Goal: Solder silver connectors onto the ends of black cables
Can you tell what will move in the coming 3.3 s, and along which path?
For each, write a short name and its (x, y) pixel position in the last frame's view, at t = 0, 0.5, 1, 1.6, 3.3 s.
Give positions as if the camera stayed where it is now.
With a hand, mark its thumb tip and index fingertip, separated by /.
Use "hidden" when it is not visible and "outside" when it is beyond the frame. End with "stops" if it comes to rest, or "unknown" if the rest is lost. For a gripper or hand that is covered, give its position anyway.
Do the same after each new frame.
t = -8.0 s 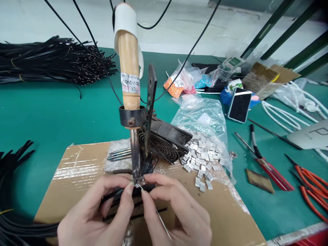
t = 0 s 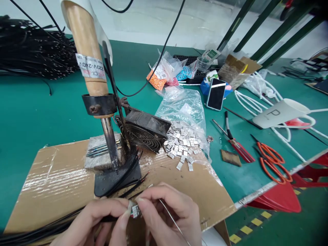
thin solder wire: (173, 221) (148, 188) (144, 203) (149, 201) (145, 200)
silver connector: (135, 211) (126, 192) (120, 177) (118, 172) hidden
black cable: hidden hidden (95, 188) (94, 181) hidden
right hand: (138, 199)/(136, 207) (158, 184)/(149, 190) (129, 182)/(133, 194) (138, 183)/(138, 195) (134, 178)/(130, 192)

